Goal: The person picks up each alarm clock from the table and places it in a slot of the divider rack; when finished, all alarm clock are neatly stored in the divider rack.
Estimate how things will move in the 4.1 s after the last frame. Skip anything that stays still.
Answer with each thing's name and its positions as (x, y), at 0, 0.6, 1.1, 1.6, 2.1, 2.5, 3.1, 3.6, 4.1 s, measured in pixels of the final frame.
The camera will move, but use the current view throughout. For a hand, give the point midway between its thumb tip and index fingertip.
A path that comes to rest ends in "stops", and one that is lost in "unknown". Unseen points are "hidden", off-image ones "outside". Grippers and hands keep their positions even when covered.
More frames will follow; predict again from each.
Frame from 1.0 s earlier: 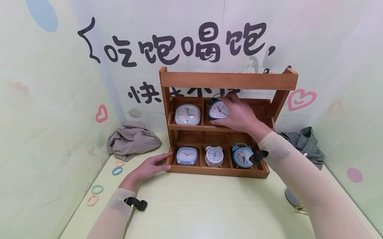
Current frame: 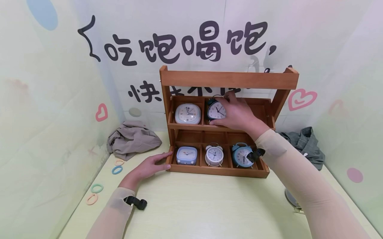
round gray alarm clock with gold stand: (293, 198) (293, 198) (293, 198) (293, 198) (293, 198) (293, 198) (302, 194) (293, 193) (270, 191)
right hand: (214, 110) (214, 112) (228, 117) (260, 139) (277, 165) (284, 182) (297, 192) (288, 191) (266, 189)

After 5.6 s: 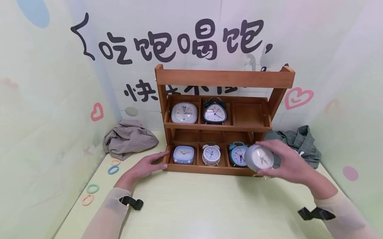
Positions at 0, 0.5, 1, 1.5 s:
round gray alarm clock with gold stand: (260, 159) (257, 116) (253, 108) (248, 110)
right hand: (259, 161) (257, 117) (251, 105) (245, 106)

